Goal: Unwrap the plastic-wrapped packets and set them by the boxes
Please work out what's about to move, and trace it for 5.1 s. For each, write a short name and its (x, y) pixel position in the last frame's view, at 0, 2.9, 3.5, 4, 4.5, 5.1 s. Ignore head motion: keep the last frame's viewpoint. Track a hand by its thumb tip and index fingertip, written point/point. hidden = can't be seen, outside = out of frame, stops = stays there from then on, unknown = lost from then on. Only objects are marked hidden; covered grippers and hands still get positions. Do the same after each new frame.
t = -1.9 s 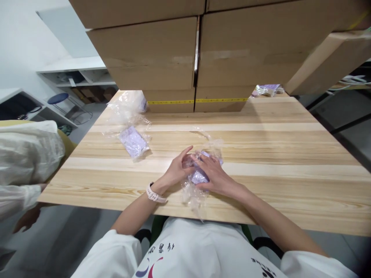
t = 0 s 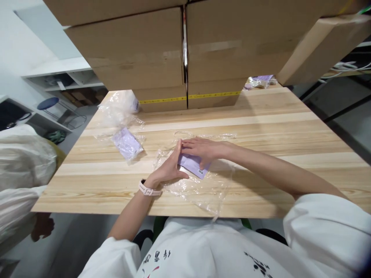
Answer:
stack of purple packets: (194, 164) (254, 94) stops
clear plastic film: (200, 181) hidden (117, 129) (125, 122) (134, 114) (128, 111)
stack of purple packets: (134, 103) (134, 103) (134, 103) (185, 144) (188, 150) (192, 158)
clear plastic film: (128, 102) (128, 102) (128, 114) (190, 146) (194, 153) (200, 162)
plastic-wrapped purple packet: (128, 144) (128, 144) (128, 144) (128, 144) (128, 144) (134, 151)
right hand: (199, 168)/(178, 155) (168, 147)/(164, 142) (129, 124)/(128, 125) (200, 148)/(200, 145) (201, 155)/(200, 153) (210, 164)/(207, 163)

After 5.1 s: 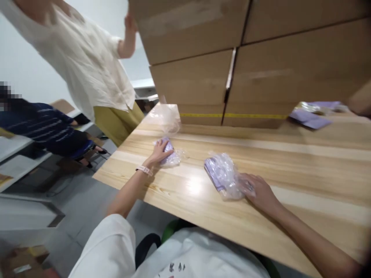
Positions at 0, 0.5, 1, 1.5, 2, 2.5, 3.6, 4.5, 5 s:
stack of purple packets: (219, 172) (239, 181) (245, 179) (251, 185) (245, 175) (265, 185) (263, 188) (263, 188) (254, 181)
clear plastic film: (228, 178) (262, 205) (255, 199) (253, 197) (260, 203) (266, 206) (264, 203) (276, 198) (263, 196)
plastic-wrapped purple packet: (168, 151) (189, 155) stops
left hand: (175, 151)/(169, 141) (217, 170)/(221, 168) (229, 190)/(246, 167) (226, 189)/(243, 176) (247, 181)/(249, 176) (242, 170)/(239, 162) (225, 164)/(223, 154) (232, 223)/(243, 199) (232, 230)/(243, 205)
right hand: (239, 183)/(236, 181) (286, 200)/(269, 192) (269, 176)/(258, 174) (286, 164)/(286, 159) (252, 191)/(248, 178) (268, 177)/(256, 172) (268, 186)/(265, 185) unknown

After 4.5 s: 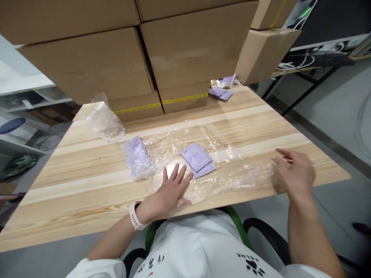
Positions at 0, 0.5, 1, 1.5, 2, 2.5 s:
stack of purple packets: (198, 160) (193, 159) (243, 118) (237, 106) (219, 91) (218, 91)
clear plastic film: (206, 166) (197, 169) (200, 170) (198, 173) (193, 167) (187, 170)
left hand: (191, 200)/(194, 175) (191, 206)/(195, 180) (187, 202)/(188, 193) (221, 156)/(226, 136) (224, 176)/(229, 154) (163, 196)/(157, 178)

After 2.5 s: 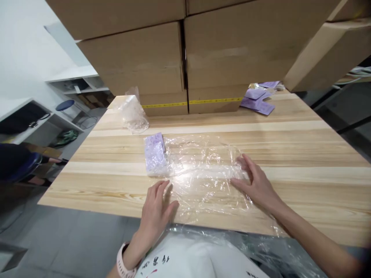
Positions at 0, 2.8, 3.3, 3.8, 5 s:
clear plastic film: (204, 179) hidden (120, 116) (121, 118) (123, 121)
right hand: (232, 176)/(241, 153) (189, 163)/(188, 167) (189, 163)/(187, 167) (190, 162)/(188, 166) (191, 167)/(188, 167)

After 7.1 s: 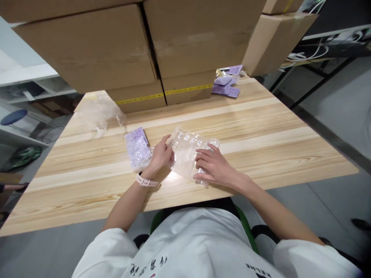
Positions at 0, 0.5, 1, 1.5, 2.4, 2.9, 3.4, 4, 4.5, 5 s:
clear ribbed air-column wrap: (190, 154) (200, 156) (196, 154) (195, 152) (201, 153) (200, 153) (202, 153) (201, 151) (196, 154) (190, 157)
small red and white box: (215, 154) (226, 156) (224, 152) (218, 149) (245, 113) (230, 93) (225, 88) stops
left hand: (171, 149)/(171, 136) (173, 144)/(169, 131) (200, 174)/(206, 160) (196, 168)/(199, 157) (191, 165)/(195, 152) (193, 166)/(196, 151) (193, 167)/(196, 152) (194, 164)/(197, 152) unknown
right hand: (194, 176)/(197, 169) (227, 169)/(231, 160) (220, 171)/(219, 153) (229, 158)/(227, 141) (237, 117)/(251, 106) (224, 95)/(230, 90) (221, 91)/(233, 85) (236, 152)/(243, 136) (215, 151)/(209, 126) (209, 155)/(214, 140)

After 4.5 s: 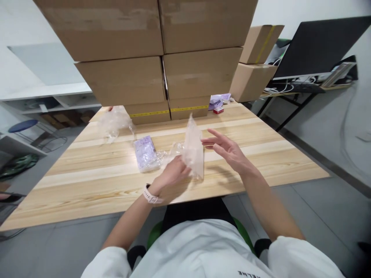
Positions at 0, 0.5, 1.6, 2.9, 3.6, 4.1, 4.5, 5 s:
clear plastic film: (115, 123) (115, 123) (115, 123) (115, 123) (115, 123) (128, 125) (127, 115) (127, 115)
clear plastic film: (111, 128) (111, 128) (111, 128) (111, 128) (111, 128) (128, 129) (125, 118) (125, 118)
plastic-wrapped purple packet: (146, 153) (146, 153) (146, 153) (146, 153) (146, 153) (146, 153) (146, 153) (176, 136)
clear ribbed air-column wrap: (196, 157) (190, 158) (185, 155) (213, 130) (149, 118) (106, 109) stops
right hand: (211, 147)/(206, 131) (207, 159)/(211, 147) (197, 153)/(191, 146) (220, 134)/(219, 138) (188, 141)/(186, 144) (187, 139)/(185, 143) (188, 141)/(185, 144) (177, 144)/(172, 133)

